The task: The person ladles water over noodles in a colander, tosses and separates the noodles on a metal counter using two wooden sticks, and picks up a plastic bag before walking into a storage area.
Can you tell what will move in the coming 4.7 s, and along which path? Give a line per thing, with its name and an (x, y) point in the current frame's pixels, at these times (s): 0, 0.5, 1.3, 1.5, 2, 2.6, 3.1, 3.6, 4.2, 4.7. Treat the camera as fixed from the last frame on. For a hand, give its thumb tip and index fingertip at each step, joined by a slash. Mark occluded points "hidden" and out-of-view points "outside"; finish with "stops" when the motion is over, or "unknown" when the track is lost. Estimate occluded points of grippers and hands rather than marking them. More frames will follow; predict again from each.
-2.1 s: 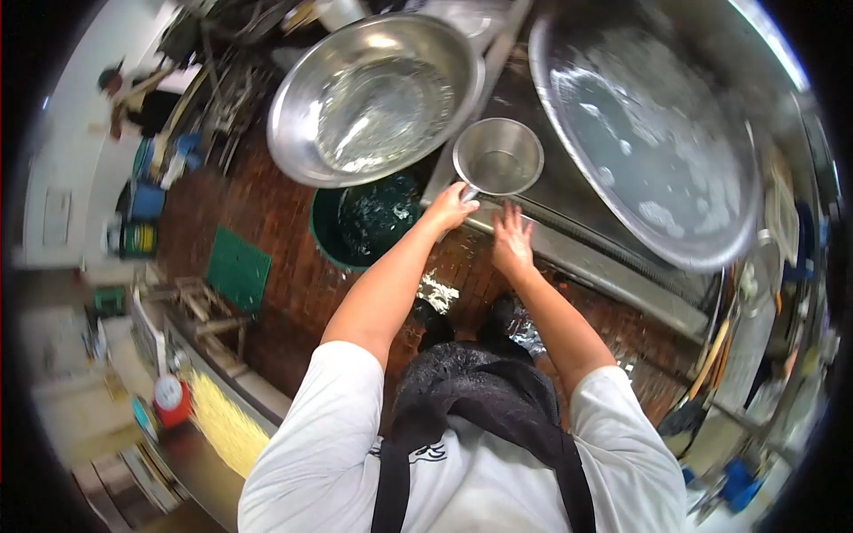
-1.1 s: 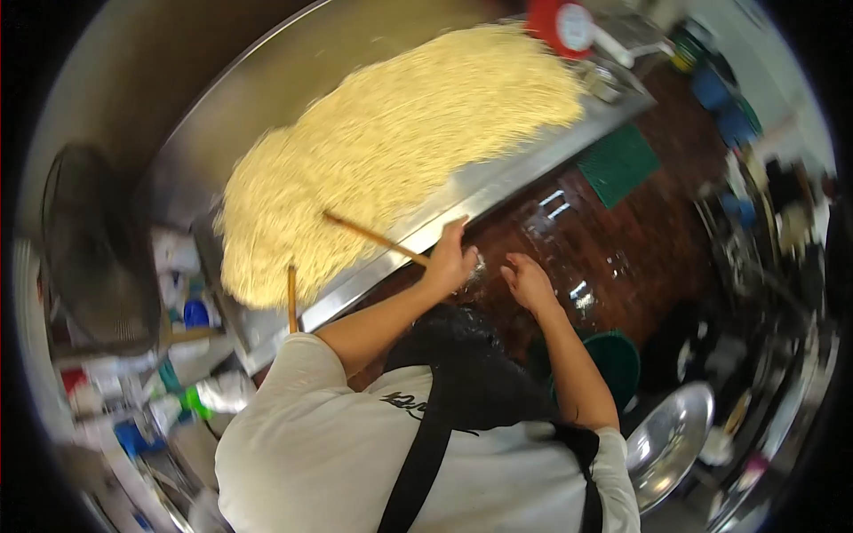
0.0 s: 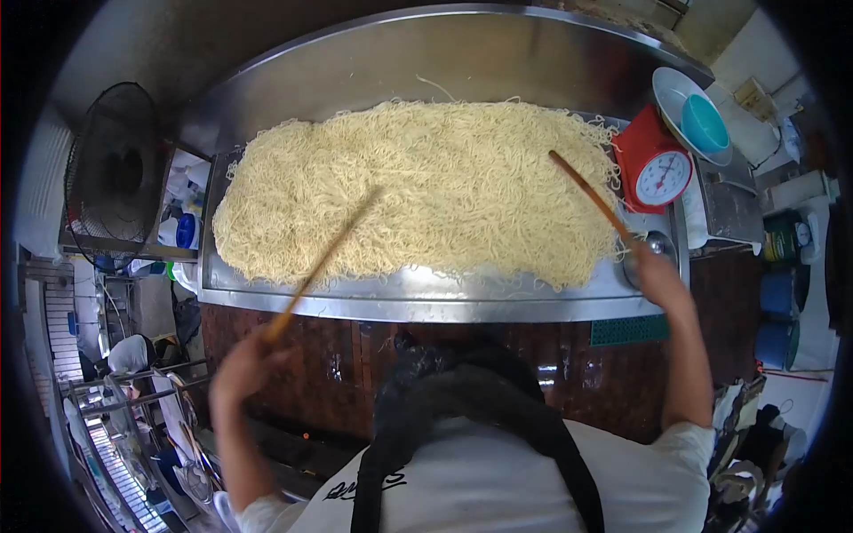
light wooden stick: (320, 266) (439, 250) (490, 237) (469, 204) (486, 198) (420, 241) (482, 246) (446, 240) (414, 265) (368, 281)
dark wooden stick: (596, 200) (560, 216) (550, 238) (612, 192) (553, 186) (641, 219) (562, 243) (610, 252) (575, 274) (648, 311)
pile of yellow noodles: (420, 193) (423, 193) (425, 191) (432, 181) (419, 185) (436, 175) (418, 182) (420, 183) (408, 177) (430, 187)
left hand: (285, 356)/(274, 336) (438, 290)/(428, 287) (499, 243)/(492, 227) (460, 244)/(452, 229) (472, 231)/(464, 219) (391, 285)/(387, 272) (478, 276)/(469, 263) (422, 284)/(418, 263) (400, 307)/(396, 295) (311, 357)/(306, 346)
right hand: (638, 265)/(637, 245) (557, 241)/(561, 242) (544, 238)/(547, 240) (612, 232)/(618, 217) (547, 205)/(553, 196) (646, 284)/(652, 266) (553, 249)/(558, 242) (606, 286)/(614, 267) (565, 320)/(570, 307) (665, 377)/(673, 354)

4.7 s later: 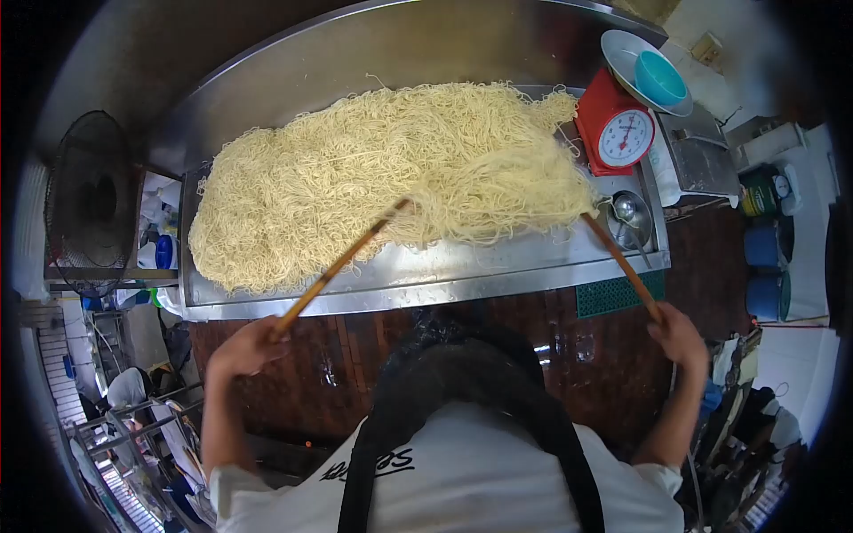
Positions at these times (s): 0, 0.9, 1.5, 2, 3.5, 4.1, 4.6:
light wooden stick: (336, 268) (360, 214) (320, 261) (296, 210) (269, 193) (303, 203) (285, 184)
dark wooden stick: (622, 264) (442, 144) (593, 165) (356, 148) (342, 149) (364, 144) (375, 109)
pile of yellow noodles: (393, 176) (379, 172) (321, 180) (305, 185) (292, 185) (316, 182) (290, 172)
left hand: (289, 350)/(283, 341) (362, 257)/(353, 251) (294, 322)/(294, 305) (291, 250)/(288, 238) (279, 232)/(274, 220) (303, 237)/(300, 229) (292, 231)/(288, 219)
right hand: (653, 331)/(657, 306) (468, 175)/(475, 172) (652, 229)/(654, 216) (381, 183)/(388, 175) (354, 204)/(363, 192) (386, 177)/(393, 168) (387, 159)/(398, 154)

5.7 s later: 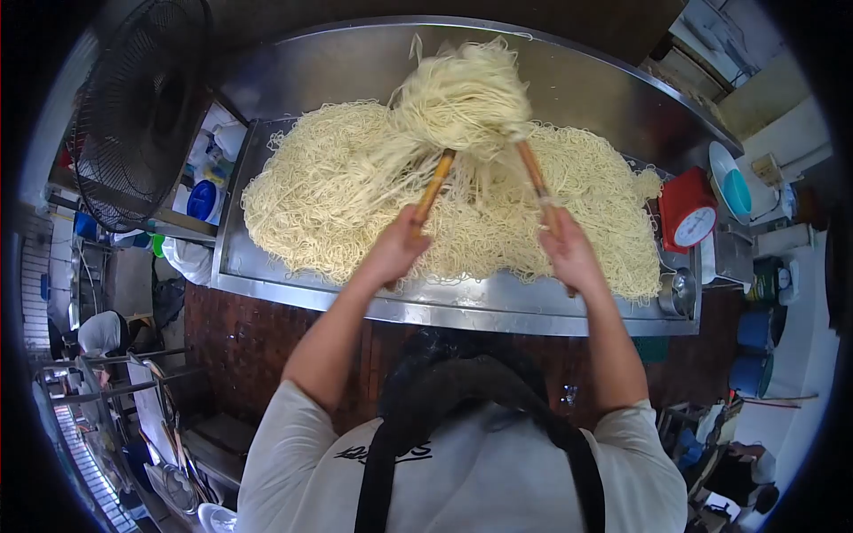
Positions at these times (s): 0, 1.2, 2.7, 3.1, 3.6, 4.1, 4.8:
light wooden stick: (431, 195) (393, 281) (413, 307) (287, 212) (294, 211) (351, 181) (261, 217)
dark wooden stick: (540, 187) (564, 245) (609, 326) (629, 230) (435, 170) (414, 163) (407, 178)
pile of yellow noodles: (450, 187) (465, 205) (444, 200) (392, 195) (378, 183) (390, 180) (352, 181)
left hand: (430, 241)/(420, 221) (384, 346)/(375, 323) (381, 344)/(387, 319) (243, 267)/(258, 243) (269, 261)/(274, 239) (354, 209)/(352, 191) (241, 274)/(244, 248)
right hand: (543, 233)/(546, 220) (577, 306)/(582, 293) (623, 377)/(630, 364) (661, 376)/(681, 351) (453, 204)/(455, 198) (411, 195)/(418, 197) (445, 218)/(453, 213)

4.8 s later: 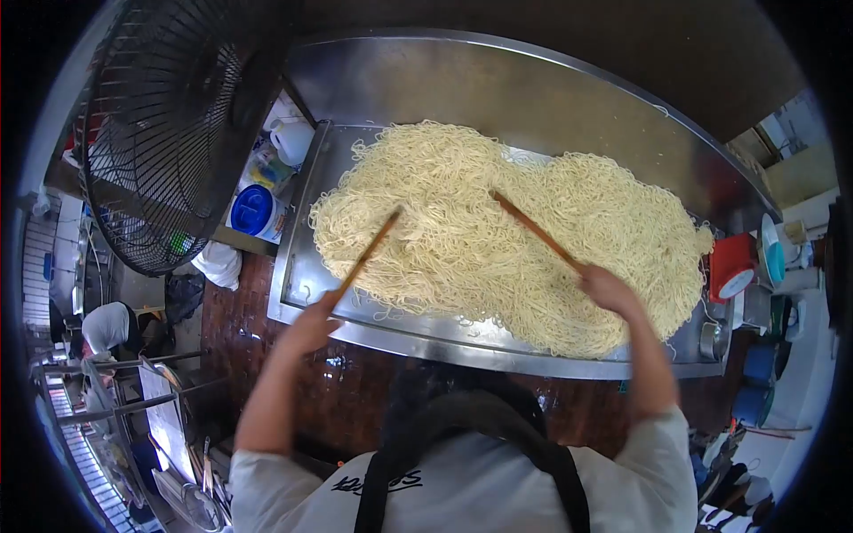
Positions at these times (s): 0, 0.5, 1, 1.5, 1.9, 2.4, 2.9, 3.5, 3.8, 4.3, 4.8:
light wooden stick: (365, 256) (419, 249) (378, 301) (400, 232) (366, 203) (359, 292) (408, 290) (343, 320) (370, 264) (336, 279) (382, 275)
dark wooden stick: (540, 233) (467, 242) (612, 283) (487, 205) (452, 187) (499, 265) (483, 308) (502, 299) (455, 240) (477, 271) (479, 276)
pile of yellow noodles: (507, 240) (516, 229) (495, 229) (498, 232) (486, 226) (493, 233) (508, 249) (491, 242) (502, 233) (504, 229) (505, 236)
left hand: (341, 326)/(340, 292) (427, 271)/(419, 245) (332, 357)/(337, 327) (406, 274)/(398, 253) (378, 255)/(368, 227) (344, 338)/(341, 321) (413, 315)/(401, 291) (325, 392)/(320, 370) (364, 333)/(356, 308) (340, 350)/(325, 319) (383, 336)/(374, 313)
right hand: (580, 284)/(582, 277) (476, 284)/(479, 277) (647, 366)/(652, 356) (501, 236)/(507, 234) (457, 239)/(462, 230) (529, 311)/(532, 304) (483, 332)/(487, 329) (555, 356)/(561, 347) (472, 287)/(480, 280) (511, 334)/(518, 320) (503, 306)/(508, 296)

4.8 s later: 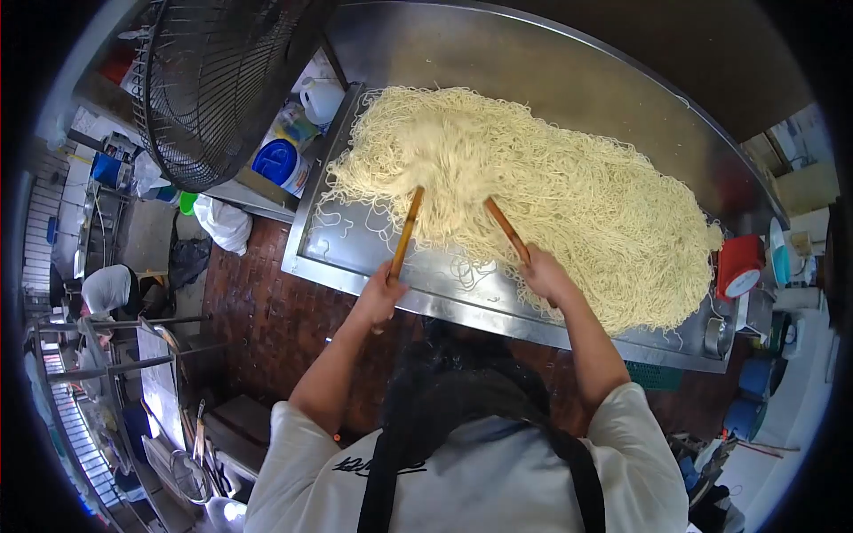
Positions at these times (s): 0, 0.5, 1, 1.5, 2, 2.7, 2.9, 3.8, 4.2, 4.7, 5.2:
light wooden stick: (407, 232) (372, 196) (290, 301) (377, 216) (362, 221) (378, 242) stops
dark wooden stick: (509, 232) (488, 245) (632, 251) (457, 195) (496, 204) (504, 256) (479, 262) stops
pile of yellow noodles: (533, 200) (543, 202) (525, 205) (518, 202) (524, 213) (511, 197) stops
left hand: (406, 288)/(398, 266) (386, 282)/(371, 247) (260, 392)/(258, 359) (384, 280)/(371, 253) (367, 315)/(351, 283) (392, 299)/(359, 282) (354, 366)/(335, 357) (266, 363)/(263, 358) (229, 341)/(229, 332) (233, 342)/(233, 346) (243, 361)/(240, 364)
right hand: (529, 267)/(534, 258) (501, 293)/(507, 283) (701, 345)/(705, 324) (482, 252)/(491, 248) (523, 288)/(528, 276) (516, 289)/(523, 269) (467, 322)/(462, 302) (272, 351)/(270, 335) (226, 294)/(224, 283) (214, 290)/(216, 284) (240, 322)/(243, 319)

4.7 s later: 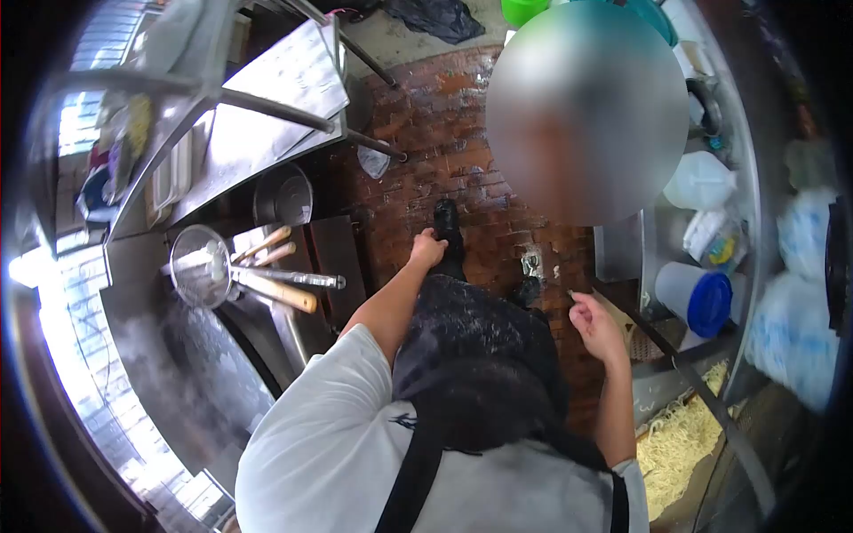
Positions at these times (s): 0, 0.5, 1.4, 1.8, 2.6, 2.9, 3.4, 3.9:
small clear plastic bag: (373, 160) (373, 160) (367, 166) (462, 201) (585, 332) (626, 389) (633, 432) (536, 478)
large filled plastic bag with blue print: (793, 333) (793, 333) (793, 333) (793, 333) (793, 333) (793, 333) (828, 333) (801, 427)
left hand: (446, 242)/(432, 230) (385, 182)/(376, 176) (374, 179)/(368, 178) (447, 195)/(461, 196) (581, 329)/(595, 304) (632, 380)/(636, 373) (789, 341)/(820, 284) (598, 487)/(618, 480)
right hand: (572, 316)/(575, 299) (491, 261)/(492, 254) (489, 258)/(490, 253) (483, 266)/(490, 257) (582, 357)/(580, 353) (613, 407)/(649, 393) (610, 455)/(634, 448) (525, 489)/(536, 490)

